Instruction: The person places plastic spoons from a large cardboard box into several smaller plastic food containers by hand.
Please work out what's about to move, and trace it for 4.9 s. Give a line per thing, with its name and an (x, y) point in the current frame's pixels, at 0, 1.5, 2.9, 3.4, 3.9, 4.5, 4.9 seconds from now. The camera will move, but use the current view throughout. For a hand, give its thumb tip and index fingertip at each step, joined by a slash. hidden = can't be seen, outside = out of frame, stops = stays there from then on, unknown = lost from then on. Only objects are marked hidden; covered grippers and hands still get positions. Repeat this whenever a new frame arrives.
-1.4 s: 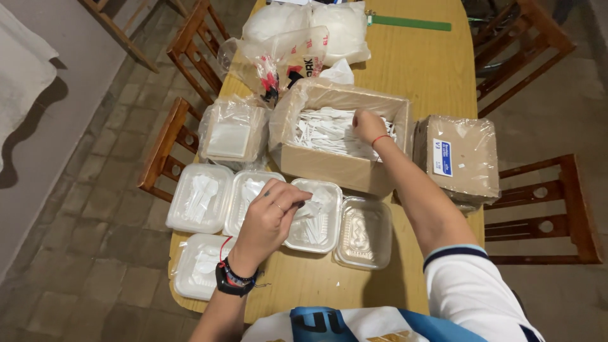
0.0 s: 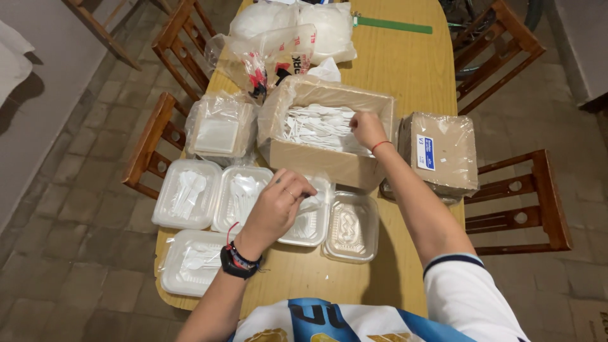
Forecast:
clear plastic bag of spoons: (312, 199) (313, 217) (313, 197) (327, 192) (324, 208) (320, 207) (317, 207)
white plastic spoon: hidden hidden hidden (360, 157) (332, 186) hidden hidden
left hand: (303, 195)/(308, 192) (309, 212)/(318, 208) (302, 195)/(311, 190) (313, 188)/(322, 185) (318, 196)/(327, 191) (309, 202)/(318, 199) (306, 204)/(317, 199)
right hand: (356, 127)/(352, 124) (349, 177)/(348, 171) (332, 119)/(331, 117) (392, 146)/(389, 135) (338, 188)/(334, 180) (351, 114)/(350, 111) (342, 118)/(342, 117)

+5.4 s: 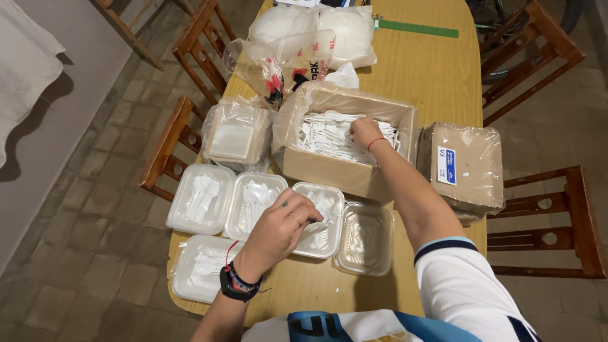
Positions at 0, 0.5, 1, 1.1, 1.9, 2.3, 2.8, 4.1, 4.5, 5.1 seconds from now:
clear plastic bag of spoons: (314, 226) (308, 226) (310, 225) (310, 225) (318, 220) (313, 215) (312, 212) (311, 219) (313, 209) (304, 208)
left hand: (305, 221)/(315, 218) (298, 221)/(306, 218) (298, 219)/(307, 217) (298, 217)/(306, 215) (307, 208)/(315, 205) (302, 207)/(311, 204) (303, 207)/(310, 203) (307, 205)/(314, 203) (305, 202)/(310, 199) (295, 202)/(302, 198)
right hand: (356, 133)/(353, 132) (358, 127)/(357, 124) (362, 120)/(365, 121) (366, 118)/(366, 117) (328, 198)/(322, 194) (356, 129)/(356, 127) (358, 137)/(353, 130) (339, 182)/(337, 175) (362, 129)/(360, 125) (361, 144)/(361, 142)

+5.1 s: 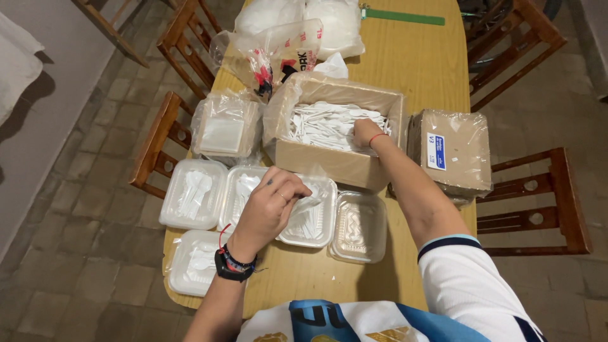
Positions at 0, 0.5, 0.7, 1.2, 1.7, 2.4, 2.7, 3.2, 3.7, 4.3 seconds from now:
clear plastic bag of spoons: (306, 201) (305, 207) (306, 205) (305, 207) (312, 214) (317, 212) (314, 209) (313, 206) (317, 219) (316, 222)
white plastic spoon: hidden (366, 124) (368, 114) (360, 139) hidden hidden hidden hidden hidden hidden
white plastic spoon: hidden hidden hidden hidden hidden hidden hidden (381, 139) (332, 196) hidden
left hand: (297, 195)/(304, 192) (298, 196)/(304, 193) (299, 197)/(305, 194) (300, 195)/(305, 193) (306, 197)/(314, 194) (308, 205)/(317, 200) (306, 202)/(313, 198) (305, 196)/(312, 194) (313, 203)/(323, 200) (312, 201)/(321, 198)
right hand: (358, 137)/(358, 136) (366, 132)/(364, 124) (361, 125)/(363, 125) (356, 146)/(350, 144) (335, 192)/(323, 182) (352, 127)/(351, 123) (358, 119)/(354, 104) (409, 116)/(418, 110) (337, 185)/(338, 181) (337, 198)/(330, 191)

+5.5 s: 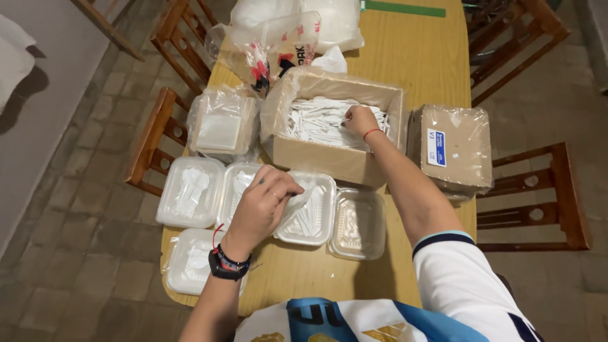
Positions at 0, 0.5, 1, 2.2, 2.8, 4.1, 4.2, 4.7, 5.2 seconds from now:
clear plastic bag of spoons: (297, 201) (295, 199) (297, 200) (299, 215) (293, 206) (297, 200) (300, 202) (297, 215) (300, 217)
white plastic spoon: hidden hidden hidden hidden hidden (368, 101) (372, 106) (312, 177) hidden
right hand: (345, 121)/(346, 117) (352, 125)/(350, 123) (341, 127)/(338, 125) (316, 181)/(313, 176) (329, 141)/(325, 136) (359, 111)/(364, 95) (367, 112)/(370, 99) (322, 168)/(315, 168) (312, 193)/(305, 187)

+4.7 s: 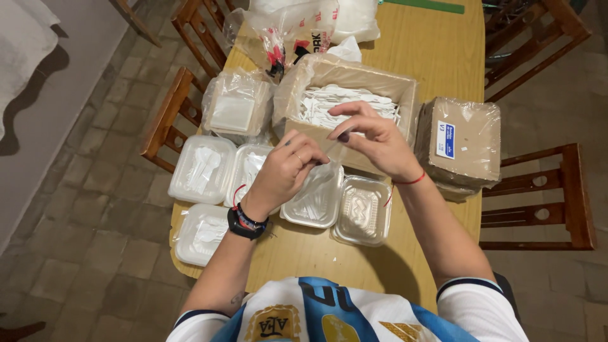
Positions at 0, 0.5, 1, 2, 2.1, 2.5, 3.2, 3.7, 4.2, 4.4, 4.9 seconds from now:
clear plastic bag of spoons: (316, 182) (318, 186) (317, 191) (322, 189) (329, 185) (322, 172) (330, 183) (315, 167) (326, 178) (329, 185) (322, 201)
left hand: (314, 162)/(321, 159) (313, 165)/(319, 161) (316, 169)/(324, 164) (310, 198)/(319, 141) (323, 209)/(331, 159) (327, 178)/(325, 157) (314, 173)/(325, 152) (320, 177)/(327, 156) (329, 193)/(321, 154) (322, 196)/(314, 145) (314, 182)/(347, 155)
right hand: (343, 139)/(336, 138) (331, 164)/(324, 158) (332, 176)/(323, 168) (345, 172)/(353, 165) (347, 166)/(355, 159) (356, 178)/(358, 171) (363, 175)/(366, 176) (361, 188)/(363, 184) (348, 193)/(340, 186) (352, 192)/(343, 181) (346, 201)/(339, 191)

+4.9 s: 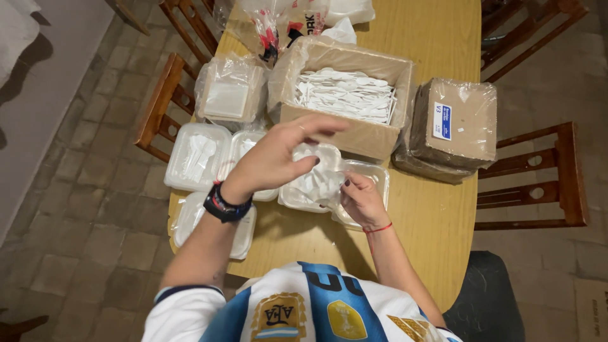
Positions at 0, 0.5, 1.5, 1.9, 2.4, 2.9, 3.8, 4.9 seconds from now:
clear plastic bag of spoons: (320, 184) (319, 174) (315, 162) (316, 156) (307, 149) (308, 165) (306, 171) (315, 150)
left hand: (312, 159)/(345, 130) (320, 155)/(322, 152) (307, 149)/(311, 145) (311, 142)/(312, 139) (299, 132)/(301, 129) (303, 135)/(305, 133) (307, 139)/(310, 135) (307, 128)/(305, 118)
right hand: (344, 183)/(337, 174) (346, 167)/(345, 155) (368, 125)/(364, 121) (349, 69)/(343, 65) (360, 64)/(356, 63) (372, 142)/(375, 137) (315, 149)/(320, 147) (349, 83)/(346, 80)

